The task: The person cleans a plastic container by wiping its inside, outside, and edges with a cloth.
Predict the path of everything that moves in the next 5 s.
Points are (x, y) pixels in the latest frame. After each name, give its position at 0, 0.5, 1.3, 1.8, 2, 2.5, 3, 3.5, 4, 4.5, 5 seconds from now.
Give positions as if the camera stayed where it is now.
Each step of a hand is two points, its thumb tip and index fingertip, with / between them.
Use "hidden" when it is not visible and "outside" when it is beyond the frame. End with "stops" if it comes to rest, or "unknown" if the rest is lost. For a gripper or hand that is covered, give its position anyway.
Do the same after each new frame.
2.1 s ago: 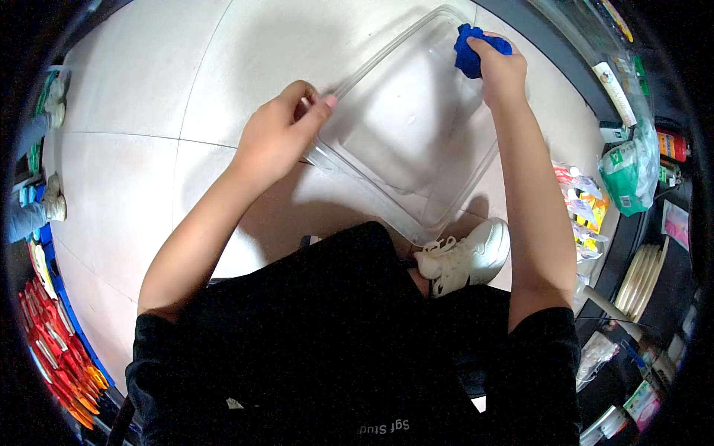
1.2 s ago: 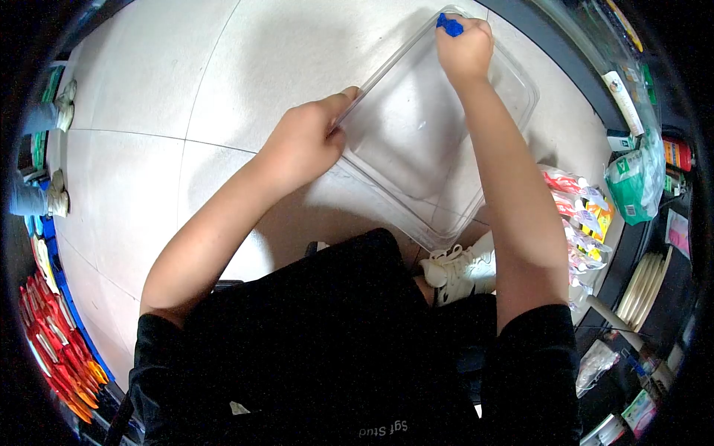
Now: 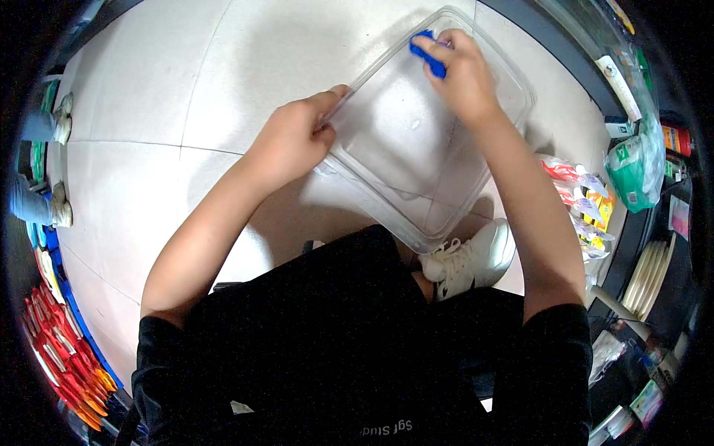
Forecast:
blue cloth: (428, 54) (366, 107) (399, 136) (406, 129) (428, 129) (411, 129) (358, 136) (427, 117) (410, 129) (391, 158) (436, 74)
left hand: (320, 130)/(340, 92) (319, 130)/(334, 90) (342, 156)/(337, 109) (340, 154)/(322, 142) (332, 158)/(322, 142) (318, 116)/(327, 132) (333, 125)/(330, 135) (341, 160)/(340, 171) (371, 134)/(371, 129) (358, 130)/(353, 131) (285, 60)/(304, 61)
right hand: (431, 64)/(421, 46) (367, 117)/(351, 93) (407, 130)/(389, 110) (427, 122)/(410, 103) (439, 109)/(437, 99) (398, 124)/(407, 102) (343, 125)/(359, 111) (427, 104)/(427, 80) (428, 115)/(422, 88) (397, 117)/(375, 130) (429, 58)/(431, 56)

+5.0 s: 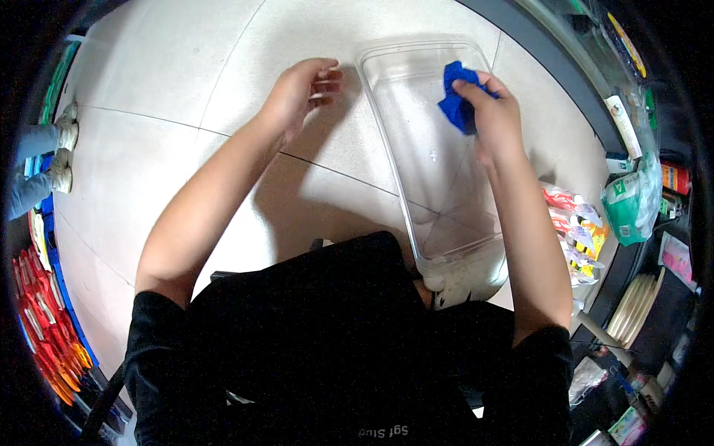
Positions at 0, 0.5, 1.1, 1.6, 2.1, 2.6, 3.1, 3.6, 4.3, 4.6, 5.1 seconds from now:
clear plastic container: (440, 151) (439, 148) (445, 147) (439, 154) (432, 166) (429, 166) (432, 166) (432, 166) (427, 168) stops
blue cloth: (461, 97) (454, 52) (378, 67) (380, 89) (413, 152) (443, 164) (436, 192) (430, 179) (374, 96) (378, 99) (381, 115)
left hand: (324, 61)/(339, 65) (373, 44)/(399, 52) (366, 47)/(390, 56) (363, 48)/(395, 52) (368, 50)/(400, 55) (359, 75)/(367, 60) (387, 194)/(395, 184) (383, 190)/(392, 177) (360, 109)/(357, 116) (362, 110)/(358, 118) (363, 114)/(356, 120)
right hand: (457, 82)/(459, 80) (451, 54)/(456, 48) (379, 70)/(375, 60) (380, 90)/(365, 80) (406, 149)/(393, 137) (454, 140)/(427, 126) (428, 188)/(424, 170) (408, 185)/(416, 165) (362, 80)/(362, 83) (364, 80)/(363, 84) (362, 100)/(364, 102)

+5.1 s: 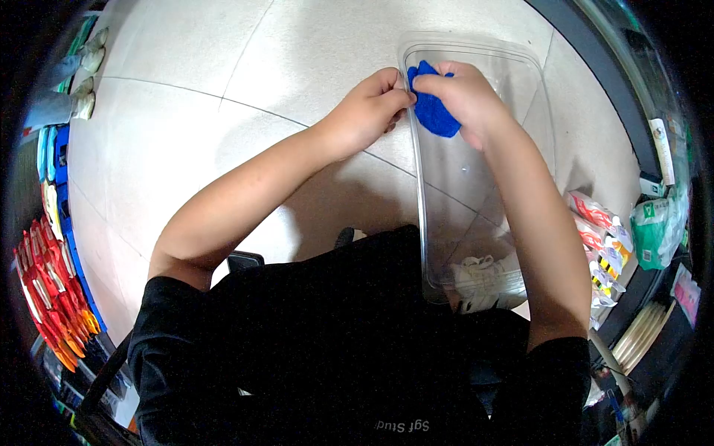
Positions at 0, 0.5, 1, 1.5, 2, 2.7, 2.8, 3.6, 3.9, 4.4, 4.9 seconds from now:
clear plastic container: (477, 167) (490, 183) stops
blue cloth: (433, 100) (491, 170) (562, 393) hidden hidden hidden hidden hidden hidden hidden outside
left hand: (415, 97)/(406, 103) (411, 98)/(397, 110) (521, 409)/(574, 324) unknown
right hand: (414, 81)/(414, 83) (500, 157)/(476, 140) (595, 422)/(605, 390) unknown

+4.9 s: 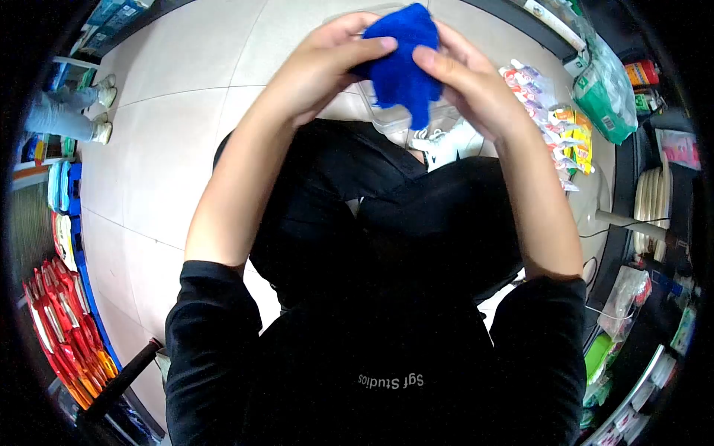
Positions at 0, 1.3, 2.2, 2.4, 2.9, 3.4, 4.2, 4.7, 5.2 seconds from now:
clear plastic container: (404, 84) (406, 72) (361, 90) (366, 97) (390, 112) (378, 109) (376, 100) stops
blue cloth: (402, 61) (447, 136) (460, 144) (463, 158) (552, 153) (518, 147) (494, 154) (537, 151) (475, 153)
left hand: (396, 41)/(402, 38) (359, 71)/(352, 83) (420, 49)/(446, 19) (431, 64)/(426, 46) (444, 87)/(441, 73) (438, 90)/(440, 73) (427, 58)/(424, 41) (434, 60)/(425, 42) (431, 67)/(426, 51)
right hand: (417, 49)/(400, 25) (435, 98)/(428, 119) (450, 118)/(440, 109) (449, 139)/(441, 131) (550, 138)/(548, 120) (507, 130)/(509, 115) (490, 132)/(506, 139) (529, 137)/(543, 121) (465, 160)/(473, 137)

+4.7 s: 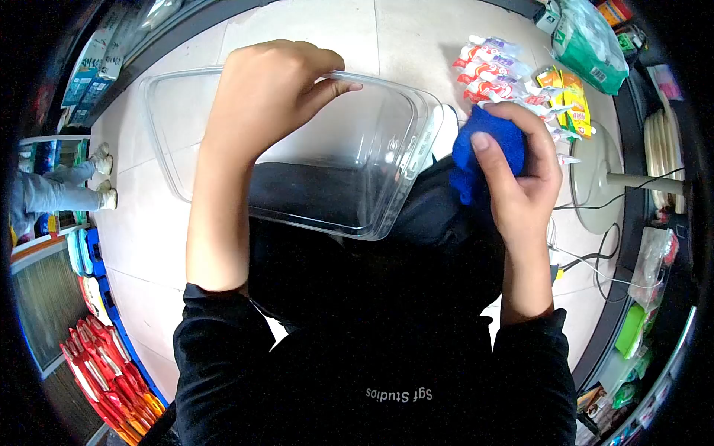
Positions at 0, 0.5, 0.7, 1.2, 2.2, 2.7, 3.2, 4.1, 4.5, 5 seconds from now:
clear plastic container: (297, 151) (295, 148) (293, 150) (298, 163) (280, 163) (279, 162) (283, 161) (297, 151) (289, 149) (295, 153)
blue cloth: (486, 152) (419, 170) (434, 146) (492, 155) (430, 122) (451, 137) (456, 160) (474, 173) (443, 146) (428, 208)
left hand: (343, 83)/(330, 67) (345, 91)/(335, 76) (344, 92)/(331, 75) (358, 108)/(349, 88) (359, 123)/(322, 113) (352, 126)/(321, 110) (342, 112)/(319, 103) (345, 89)/(328, 70) (347, 89)/(329, 69) (347, 85)/(330, 78)
right hand: (473, 138)/(487, 111) (412, 180)/(408, 155) (421, 156)/(428, 129) (492, 133)/(494, 111) (421, 135)/(407, 120) (432, 147)/(437, 133) (436, 138)/(457, 136) (488, 142)/(489, 119) (433, 127)/(440, 107) (416, 186)/(431, 163)

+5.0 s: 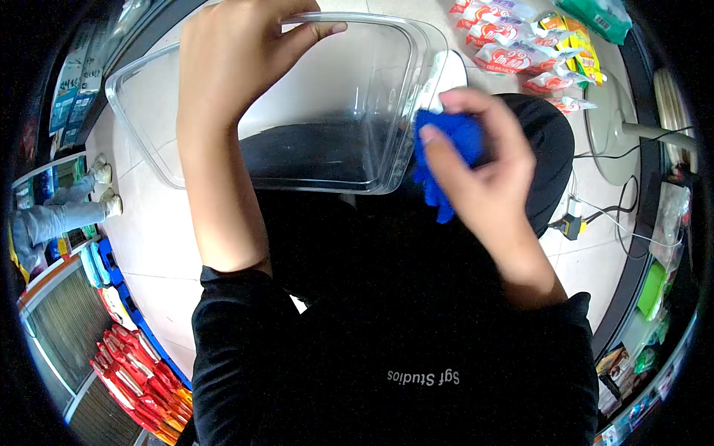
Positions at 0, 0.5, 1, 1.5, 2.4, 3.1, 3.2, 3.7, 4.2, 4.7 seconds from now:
clear plastic container: (283, 108) (264, 101) (247, 32) outside (236, 48) (264, 33) (270, 30) (321, 15) (321, 23) (301, 16)
blue cloth: (447, 154) (453, 61) (436, 40) hidden outside outside outside outside outside outside
left hand: (332, 24)/(312, 19) (320, 17)/(296, 5) outside unknown
right hand: (431, 130)/(445, 102) (430, 35)/(456, 13) (392, 44)/(404, 14) unknown

